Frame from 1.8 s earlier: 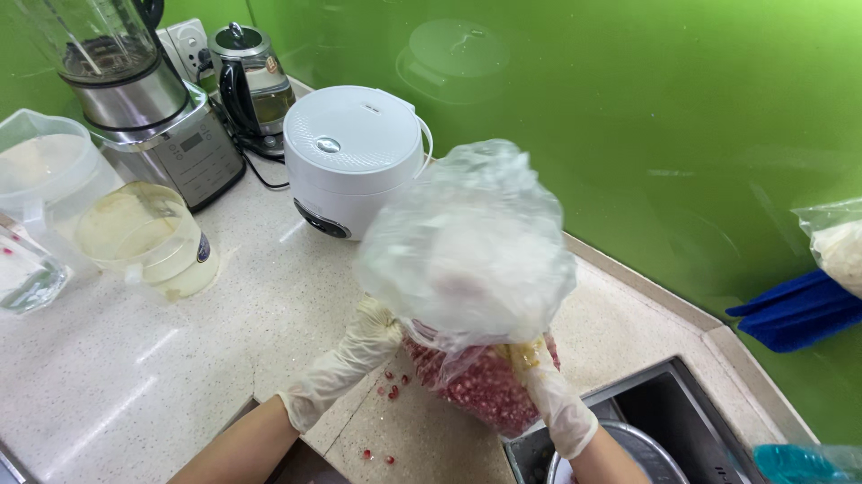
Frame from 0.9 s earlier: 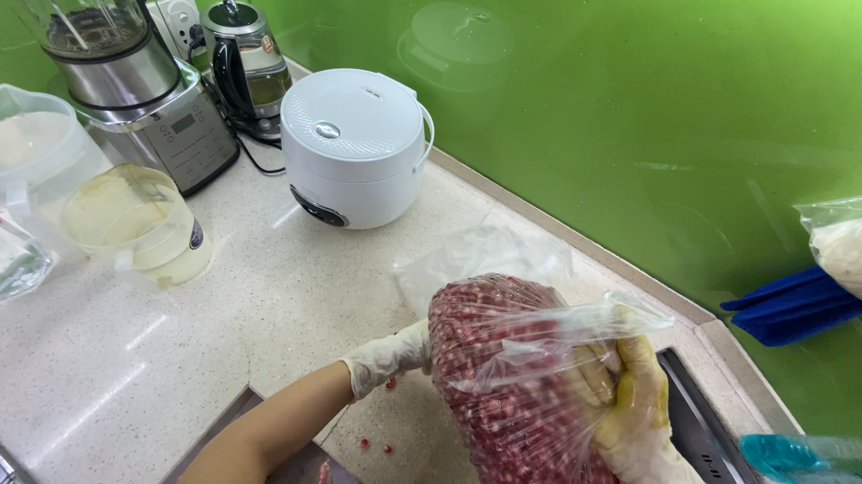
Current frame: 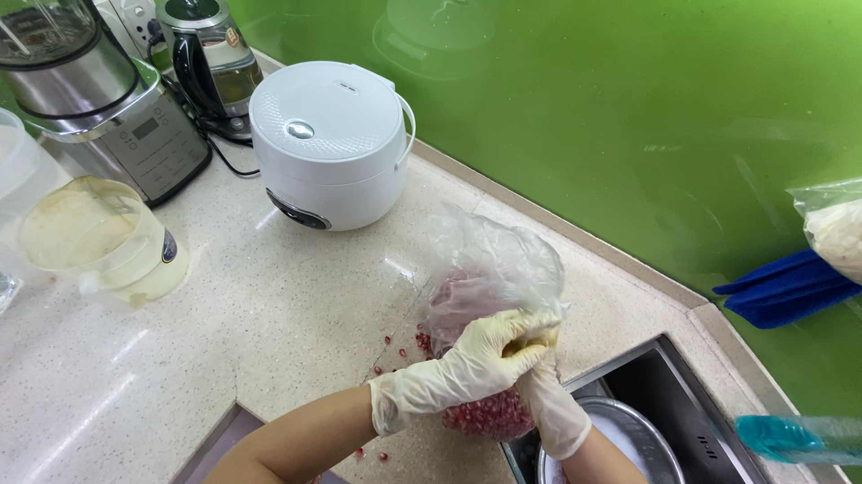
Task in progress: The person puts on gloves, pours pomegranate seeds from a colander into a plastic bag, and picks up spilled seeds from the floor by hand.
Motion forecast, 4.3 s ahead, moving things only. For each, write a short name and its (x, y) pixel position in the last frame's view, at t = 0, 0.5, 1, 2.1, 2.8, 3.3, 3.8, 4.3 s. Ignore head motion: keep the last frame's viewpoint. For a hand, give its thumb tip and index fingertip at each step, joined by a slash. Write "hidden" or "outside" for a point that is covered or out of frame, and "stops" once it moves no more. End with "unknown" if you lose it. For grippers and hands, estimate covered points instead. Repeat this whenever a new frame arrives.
knotted clear plastic bag: (478, 363) (483, 310) (500, 280) (553, 254) (557, 283) (546, 283) (551, 272) (546, 285)
clear plastic bag: (492, 269) (499, 277) (509, 264) (555, 268) (550, 291) (547, 294) stops
left hand: (541, 357)/(555, 324) (472, 381)/(481, 345) (476, 321)/(484, 314) (521, 198)/(529, 191) (536, 207)/(538, 173) (530, 242)/(528, 231) (537, 244)/(526, 243) (521, 251)/(515, 244)
right hand: (537, 311)/(522, 308) (525, 263)/(518, 267) (544, 253)/(544, 254) (578, 233)/(594, 216) (504, 272)/(521, 236) (543, 220)/(546, 217) (584, 197)/(588, 194) (520, 258)/(528, 246)

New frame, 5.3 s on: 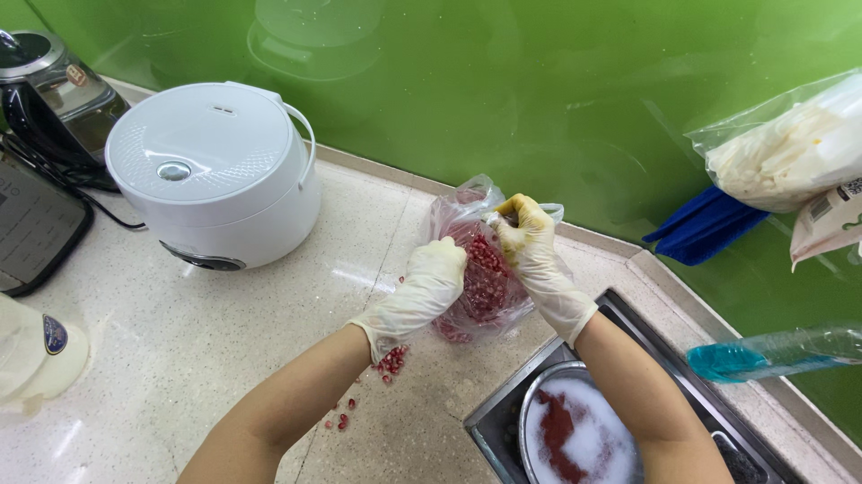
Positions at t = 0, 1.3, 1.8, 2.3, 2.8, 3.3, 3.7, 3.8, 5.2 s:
knotted clear plastic bag: (482, 262) (491, 253) (491, 253) (491, 253) (506, 244) (503, 254) (513, 234) (513, 232) (561, 195)
clear plastic bag: (478, 280) (487, 276) (488, 276) (493, 275) (490, 282) (487, 297) (487, 297) (487, 297) (479, 289)
left hand: (463, 264)/(454, 262) (458, 227)/(450, 236) (442, 233)/(437, 241) (444, 226)/(438, 233) (502, 183)/(495, 193) (504, 230)/(481, 217) (502, 192)/(492, 200) (509, 186)/(499, 194) (497, 232)/(489, 227)
right hand: (487, 214)/(500, 214) (555, 227)/(568, 218) (560, 267)/(562, 267) (567, 261)/(560, 248) (569, 236)/(565, 221) (540, 219)/(549, 212) (572, 172)/(580, 172) (577, 164)/(585, 165) (617, 177)/(624, 185)

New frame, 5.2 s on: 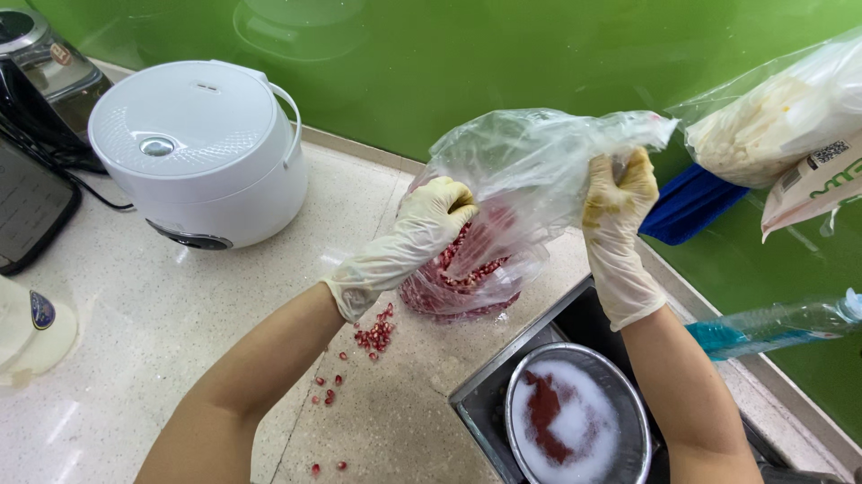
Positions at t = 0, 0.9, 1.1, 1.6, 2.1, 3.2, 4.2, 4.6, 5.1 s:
knotted clear plastic bag: (539, 175) (576, 203) (576, 215) (586, 235) outside outside outside outside outside
clear plastic bag: (461, 269) (461, 262) (462, 261) (444, 260) (444, 260) (444, 260) hidden hidden hidden
left hand: (476, 211)/(469, 206) (463, 242)/(458, 240) (455, 220)/(447, 225) (524, 288)/(508, 178) (456, 434)/(477, 435) outside outside outside outside
right hand: (592, 156)/(599, 163) (644, 198)/(649, 196) (644, 215)/(652, 211) (619, 254)/(618, 242) outside/(492, 461) outside outside outside outside

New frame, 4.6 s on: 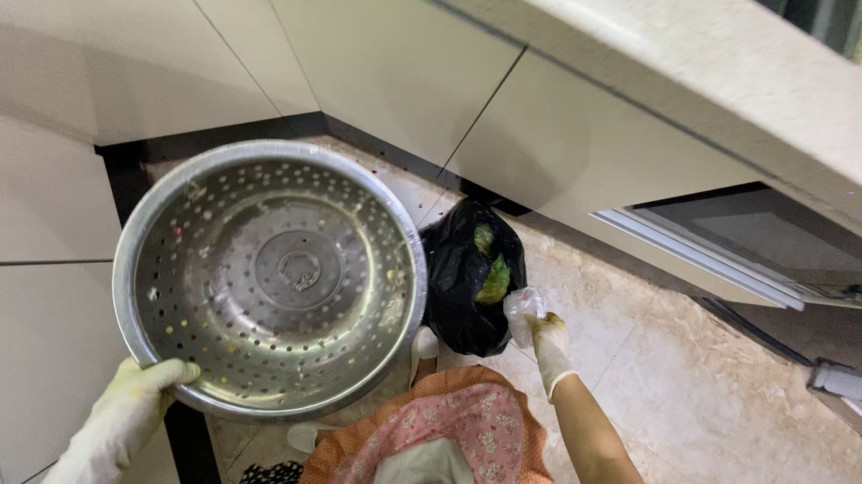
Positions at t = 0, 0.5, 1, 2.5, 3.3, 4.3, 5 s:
knotted clear plastic bag: (524, 312) (495, 295) (494, 306) hidden hidden hidden hidden
steel colander: (276, 276) (253, 290) (265, 266) (260, 309) (265, 310) (284, 308) (285, 360)
small handful of pomegranate seeds: hidden (392, 238) (392, 238) (392, 238) hidden (326, 242) (304, 329)
left hand: (193, 366)/(197, 353) (236, 342)/(236, 341) (255, 314)/(262, 314) (250, 357)/(252, 356) (255, 356)/(257, 357) (271, 347)/(276, 349) (268, 405)/(270, 402)
right hand: (525, 311)/(539, 312) (500, 295)/(512, 296) (382, 255)/(391, 236) (361, 259)/(367, 239) (329, 251)/(332, 229) (315, 249)/(318, 247) (325, 303)/(314, 279)

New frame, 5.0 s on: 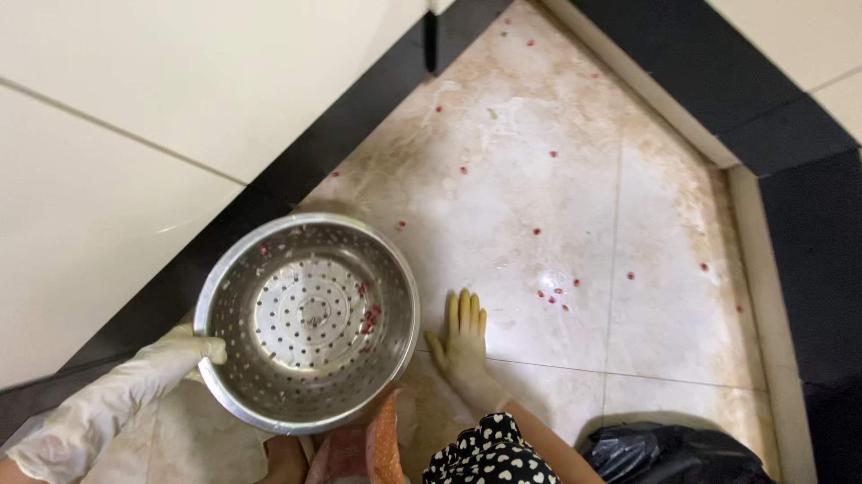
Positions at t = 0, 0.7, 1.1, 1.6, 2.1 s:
steel colander: (308, 321) (296, 350) (311, 337) (330, 330) (302, 357)
small handful of pomegranate seeds: (369, 320) (345, 348) (355, 344) (378, 331) (348, 330)
left hand: (224, 350)/(233, 344) (210, 385)/(218, 390) (221, 360)/(237, 356) (258, 360)/(266, 363) (232, 429)/(242, 430)
right hand: (429, 330)/(457, 291) (455, 326)/(436, 312) (374, 285)/(361, 270) (399, 206)/(394, 200) (339, 187)/(332, 178)

